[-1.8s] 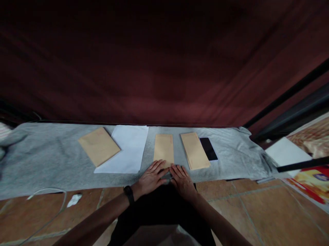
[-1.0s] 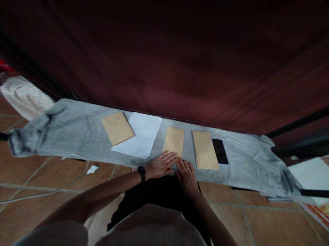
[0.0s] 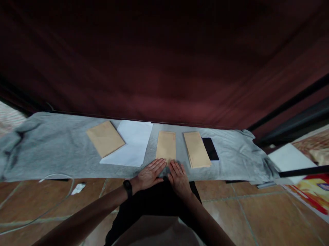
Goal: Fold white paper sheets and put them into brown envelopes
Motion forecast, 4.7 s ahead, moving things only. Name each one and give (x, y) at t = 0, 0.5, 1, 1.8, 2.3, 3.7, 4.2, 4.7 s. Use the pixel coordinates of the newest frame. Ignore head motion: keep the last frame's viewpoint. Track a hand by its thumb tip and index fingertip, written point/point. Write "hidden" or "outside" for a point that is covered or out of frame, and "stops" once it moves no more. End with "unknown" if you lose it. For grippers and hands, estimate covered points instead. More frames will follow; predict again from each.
brown envelope: (166, 148) (167, 147) (167, 146) (176, 130) (169, 136) (168, 143) (168, 147) (168, 144)
left hand: (162, 179)/(166, 165) (157, 168)/(165, 164) (159, 166)/(166, 163) (161, 141)/(154, 129) (157, 140)/(152, 143) (174, 153)/(176, 145) (177, 145)/(179, 139) (173, 162)/(176, 153)
right hand: (170, 175)/(169, 165) (173, 172)/(171, 164) (170, 168)/(167, 158) (189, 145)/(184, 139) (185, 150)/(184, 148) (170, 164)/(168, 158) (171, 164)/(167, 157) (174, 165)/(168, 159)

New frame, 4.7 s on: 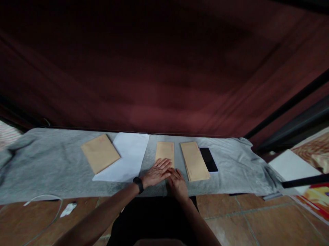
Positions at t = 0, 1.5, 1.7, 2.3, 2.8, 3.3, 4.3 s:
left hand: (170, 175)/(173, 166) (164, 190)/(170, 179) (164, 187)/(169, 177) (175, 160)/(175, 152) (176, 163)/(176, 154) (170, 189)/(173, 173) (163, 201)/(168, 180)
right hand: (171, 179)/(165, 173) (171, 175)/(170, 166) (171, 185)/(169, 175) (172, 185)/(169, 176) (172, 186)/(169, 177) (172, 187)/(169, 177) (172, 190)/(170, 178)

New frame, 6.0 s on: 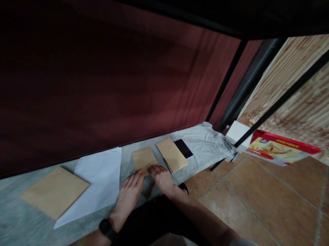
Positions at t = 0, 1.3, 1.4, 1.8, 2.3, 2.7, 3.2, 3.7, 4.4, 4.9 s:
brown envelope: (145, 161) (146, 156) (147, 158) (158, 153) (171, 152) (171, 153) (171, 153) stops
left hand: (140, 183)/(144, 175) (151, 166)/(156, 167) (153, 167)/(156, 166) (167, 168)/(164, 165) (177, 162)/(173, 163) (175, 164)/(169, 162) (175, 166)/(169, 160) (170, 167)/(165, 158) (153, 179)/(151, 169) (97, 197)/(86, 191)
right hand: (153, 175)/(149, 170) (166, 168)/(160, 163) (166, 171)/(159, 163) (178, 164)/(178, 157) (184, 158)/(185, 155) (187, 160)/(186, 159) (186, 162)/(184, 161) (186, 163)/(185, 161) (181, 170)/(179, 164) (149, 194)/(145, 184)

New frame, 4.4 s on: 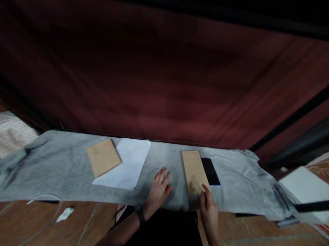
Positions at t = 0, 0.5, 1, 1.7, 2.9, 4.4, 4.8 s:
white paper sheet: (127, 163) (127, 163) (127, 163) (128, 164) (159, 170) stops
left hand: (169, 186)/(170, 175) (124, 175)/(119, 166) (135, 183)/(137, 178) (133, 185)/(138, 180) (160, 182)/(161, 171) (158, 195)/(164, 185) (156, 199)/(159, 185)
right hand: (201, 194)/(201, 186) (161, 199)/(161, 187) (163, 198)/(161, 187) (164, 185)/(162, 182) (165, 182)/(164, 171) (166, 182)/(169, 171) (163, 193)/(167, 180)

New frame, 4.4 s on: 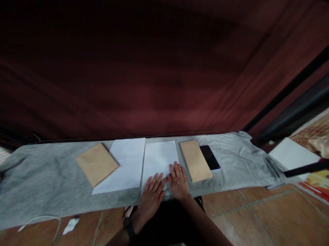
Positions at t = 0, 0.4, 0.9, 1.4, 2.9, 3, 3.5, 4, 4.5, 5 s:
left hand: (163, 191)/(167, 180) (162, 194)/(163, 181) (148, 195)/(157, 184) (143, 170)/(138, 154) (152, 180)/(147, 169) (159, 191)/(159, 176) (146, 197)/(157, 188) (145, 189)/(147, 188) (145, 168)/(144, 172) (147, 167)/(145, 159)
right hand: (169, 176)/(170, 165) (169, 187)/(170, 174) (176, 195)/(175, 180) (186, 165)/(180, 162) (182, 193)/(170, 184) (181, 195)/(169, 186) (184, 195)/(173, 186) (182, 190)/(177, 186) (178, 173)/(178, 176) (179, 170)/(180, 163)

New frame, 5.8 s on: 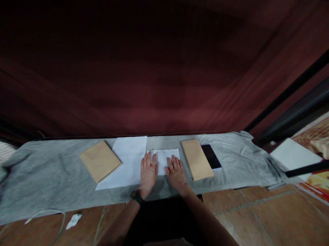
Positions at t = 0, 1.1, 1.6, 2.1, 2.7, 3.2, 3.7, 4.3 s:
left hand: (156, 165)/(156, 155) (165, 160)/(163, 152) (161, 164)/(158, 155) (161, 166)/(161, 157) (159, 153)/(160, 150) (151, 153)/(150, 154) (153, 172)/(153, 170) (167, 162)/(169, 155)
right hand: (167, 169)/(168, 159) (172, 157)/(175, 149) (171, 157)/(175, 150) (166, 166)/(166, 157) (167, 168)/(167, 158) (175, 170)/(171, 157) (179, 184)/(167, 175) (177, 186)/(168, 175)

